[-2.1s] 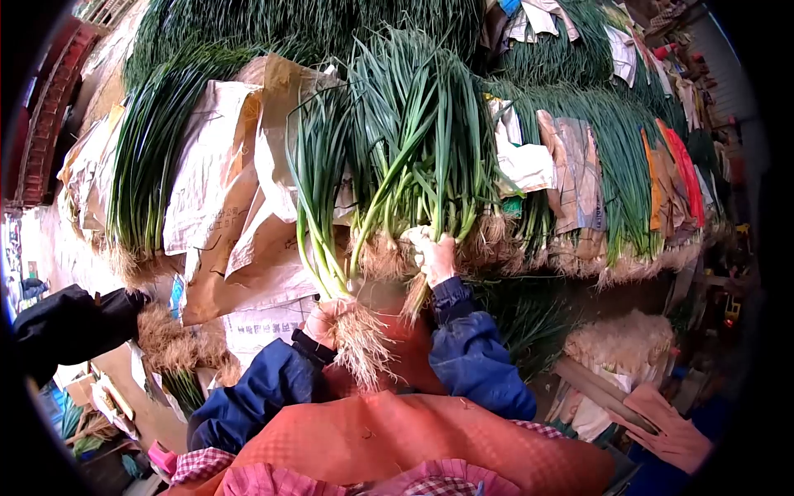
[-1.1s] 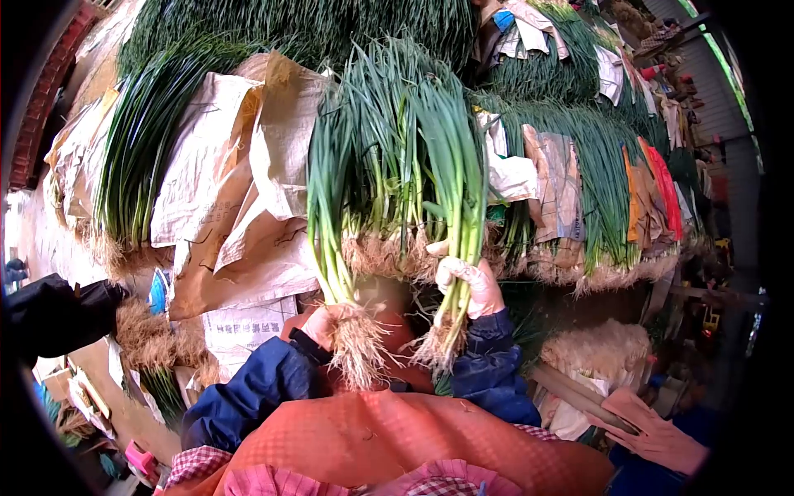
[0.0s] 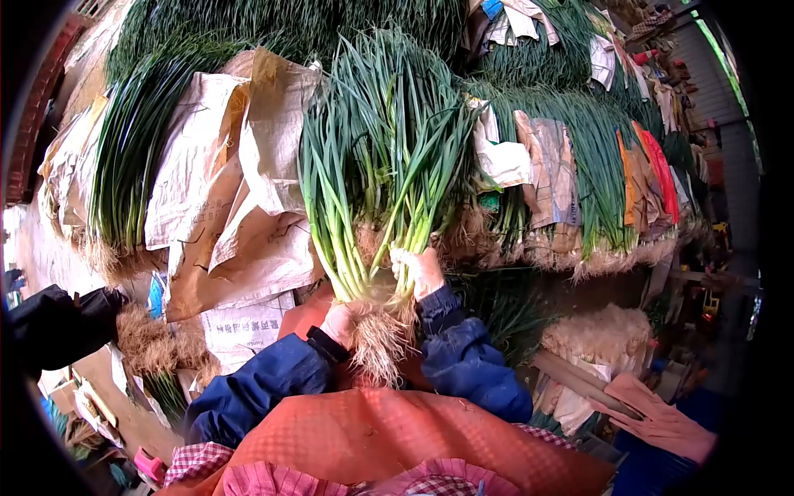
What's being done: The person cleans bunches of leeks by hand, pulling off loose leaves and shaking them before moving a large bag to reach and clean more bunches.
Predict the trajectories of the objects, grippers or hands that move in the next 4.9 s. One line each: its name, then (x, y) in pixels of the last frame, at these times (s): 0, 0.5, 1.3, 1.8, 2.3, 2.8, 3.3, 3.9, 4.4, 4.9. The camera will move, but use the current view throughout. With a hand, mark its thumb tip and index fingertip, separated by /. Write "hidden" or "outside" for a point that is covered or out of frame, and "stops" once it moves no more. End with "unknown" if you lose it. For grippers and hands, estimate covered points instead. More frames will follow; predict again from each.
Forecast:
large bunch of leeks: (344, 254) (342, 246) (342, 255) (357, 253) (366, 231) (369, 235) (345, 248) (322, 244) (346, 251) (312, 248)
small handful of leeks: (422, 217) (510, 298) hidden hidden hidden hidden hidden hidden hidden hidden
small handful of leeks: hidden hidden hidden (446, 194) (449, 184) (421, 192) (396, 209) (424, 182) (392, 219) (504, 327)
left hand: (374, 306)/(378, 297) (363, 292)/(377, 284) (363, 308)/(378, 300) (382, 308)/(390, 304) (389, 300)/(396, 281) (396, 287)/(407, 279) (360, 303)/(373, 290) (348, 303)/(365, 278) (365, 308)/(377, 302) (323, 307)/(335, 291)
right hand: (394, 254)/(392, 253) (491, 362)/(490, 361) (386, 279)/(379, 277) (391, 274)/(398, 278) (440, 219)/(445, 224) (420, 251)/(413, 252) (382, 259)/(379, 251) (409, 211)/(405, 209) (387, 264)/(380, 259) (488, 389)/(489, 392)

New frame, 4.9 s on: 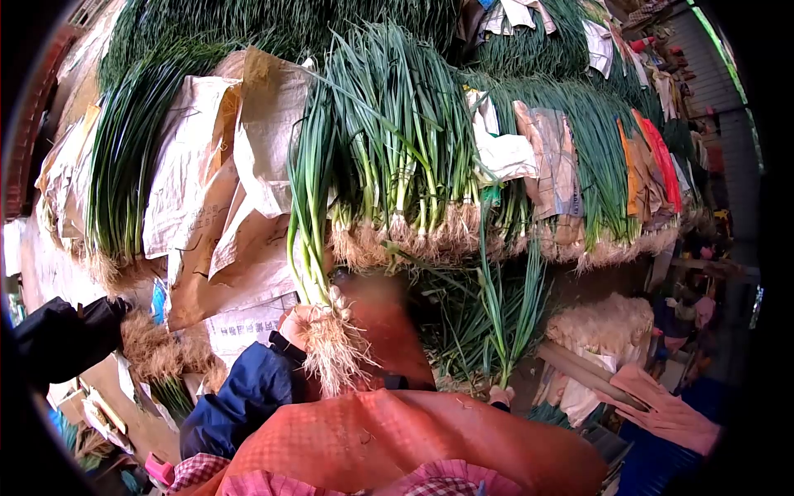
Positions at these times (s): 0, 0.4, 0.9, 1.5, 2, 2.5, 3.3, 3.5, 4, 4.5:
large bunch of leeks: (310, 254) (322, 250) (348, 250) (331, 248) (327, 246) (327, 246) (338, 254) (343, 253) (341, 250) (346, 254)
small handful of leeks: hidden hidden hidden hidden hidden (397, 178) (416, 211) (418, 221) stops
left hand: (324, 314)/(336, 296) (338, 321)/(349, 296) (372, 307)/(378, 299) (343, 302)/(356, 283) (331, 317)/(356, 288) (356, 310)/(363, 286) (356, 314)/(369, 293) (367, 312)/(372, 294) (361, 309)/(369, 297) (357, 313)/(371, 302)
right hand: (494, 385)/(495, 387) (403, 208)/(412, 207) (379, 271)/(382, 270) (444, 324)/(445, 302) (425, 302)/(422, 299) (391, 250)/(391, 245) (410, 242)/(427, 225) (373, 240)/(383, 230) (420, 335)/(421, 323) (385, 318)/(381, 302)

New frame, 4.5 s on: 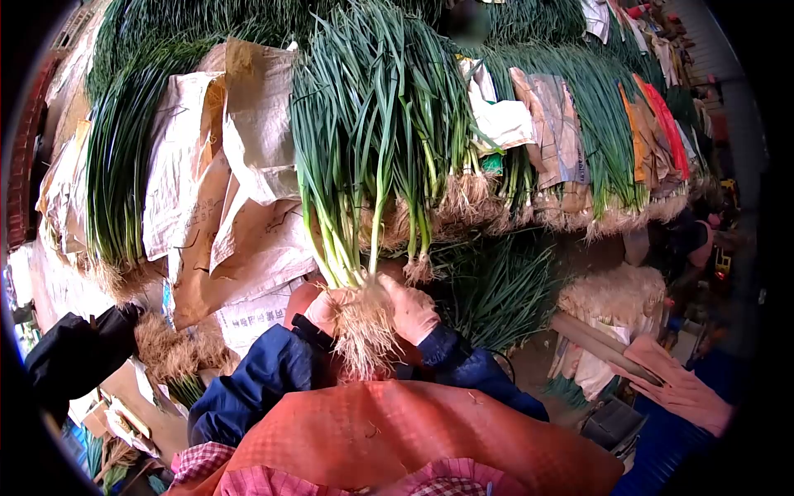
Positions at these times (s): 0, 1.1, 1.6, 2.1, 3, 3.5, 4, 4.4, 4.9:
large bunch of leeks: (341, 236) (341, 231) (338, 241) (340, 239) (344, 246) (337, 244) (337, 251) (346, 248) (350, 236)
small handful of leeks: (417, 198) hidden (402, 193) (397, 195) (388, 199) (516, 270) hidden hidden hidden
left hand: (356, 296)/(370, 283) (365, 295)/(371, 274) (365, 306)/(374, 287) (361, 298)/(373, 274) (370, 308)/(379, 289) (347, 302)/(365, 284) (350, 314)/(367, 298) (352, 309)/(371, 292) (372, 322)/(381, 312)
right hand: (386, 300)/(381, 282) (418, 274)/(405, 269) (400, 218)/(400, 220) (458, 298)/(469, 288) (391, 239)/(388, 240) (503, 329)/(500, 325) (372, 267)/(371, 266) (388, 286)/(387, 291) (354, 283)/(353, 270)

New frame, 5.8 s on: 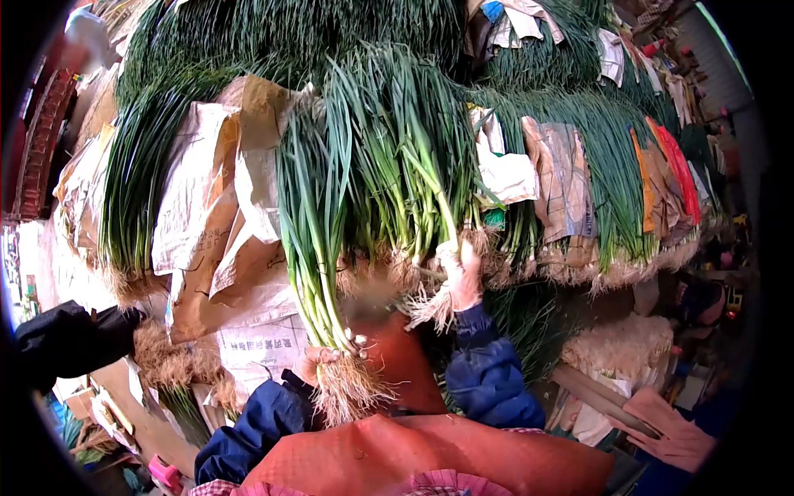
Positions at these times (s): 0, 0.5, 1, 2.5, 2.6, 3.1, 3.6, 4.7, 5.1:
large bunch of leeks: (316, 283) (347, 276) (330, 285) (340, 285) (342, 285) (338, 287) (331, 279) (312, 275) (295, 266)
small handful of leeks: (440, 198) (421, 237) (439, 234) (395, 238) (404, 226) (421, 260) (441, 259) (387, 222) (367, 230)
left hand: (333, 354)/(351, 334) (366, 337)/(381, 319) (343, 345)/(365, 320) (366, 344)/(376, 334) (368, 343)/(376, 333) (370, 337)/(382, 329) (331, 328)/(345, 324) (311, 333)/(321, 332) (309, 330)/(321, 327)
right hand: (448, 245)/(445, 244) (424, 296)/(427, 281) (454, 271)/(431, 268) (378, 287)/(385, 278) (388, 258)/(401, 248) (420, 317)/(413, 316) (403, 301)/(404, 294) (363, 249)/(361, 252) (374, 274)/(364, 269)

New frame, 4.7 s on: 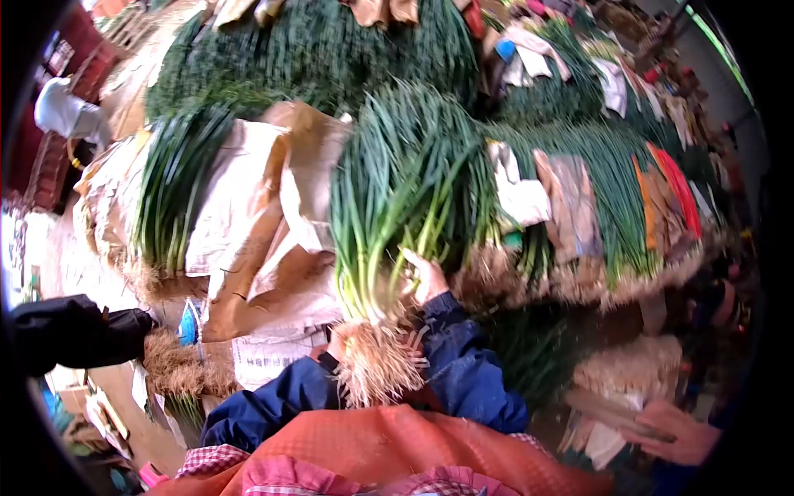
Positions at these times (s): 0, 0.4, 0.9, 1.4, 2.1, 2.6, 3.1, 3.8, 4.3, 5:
large bunch of leeks: (365, 273) (353, 263) (342, 258) (361, 273) (376, 282) (397, 279) (349, 267) (361, 279) (340, 278) (375, 279)
small handful of leeks: (432, 229) (415, 235) (420, 233) hidden hidden hidden hidden hidden hidden hidden
small handful of leeks: hidden hidden hidden hidden hidden hidden (456, 216) (456, 220) (438, 212) (427, 252)
left hand: (360, 326)/(370, 324) (361, 321)/(372, 317) (356, 318)/(372, 310) (360, 320)/(374, 313) (372, 340)/(384, 336) (366, 335)/(380, 327) (356, 336)/(371, 324) (361, 337)/(377, 325) (347, 337)/(362, 322) (384, 326)/(398, 314)
right hand: (411, 252)/(408, 256) (420, 273)/(411, 269) (427, 287)/(422, 290) (479, 360)/(484, 348) (408, 308)/(404, 320) (445, 326)/(431, 328) (448, 253)/(451, 255) (447, 257)/(455, 257) (432, 250)/(442, 247) (431, 292)/(427, 291)

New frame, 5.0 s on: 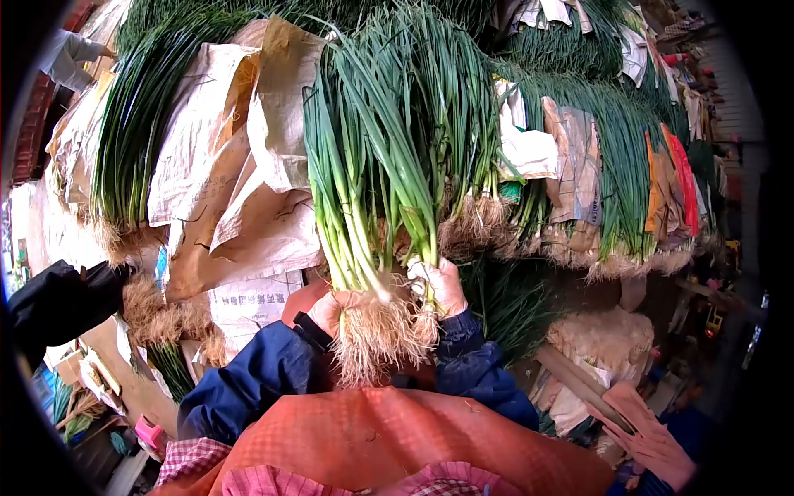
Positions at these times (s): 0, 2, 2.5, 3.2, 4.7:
large bunch of leeks: (350, 238) hidden (334, 252) (299, 241) (331, 241)
small handful of leeks: (416, 205) (442, 212) hidden hidden hidden
right hand: (416, 254)/(412, 251) (444, 266)/(429, 264) (417, 312)/(418, 297) (403, 294)/(408, 294) (458, 341)/(465, 333)

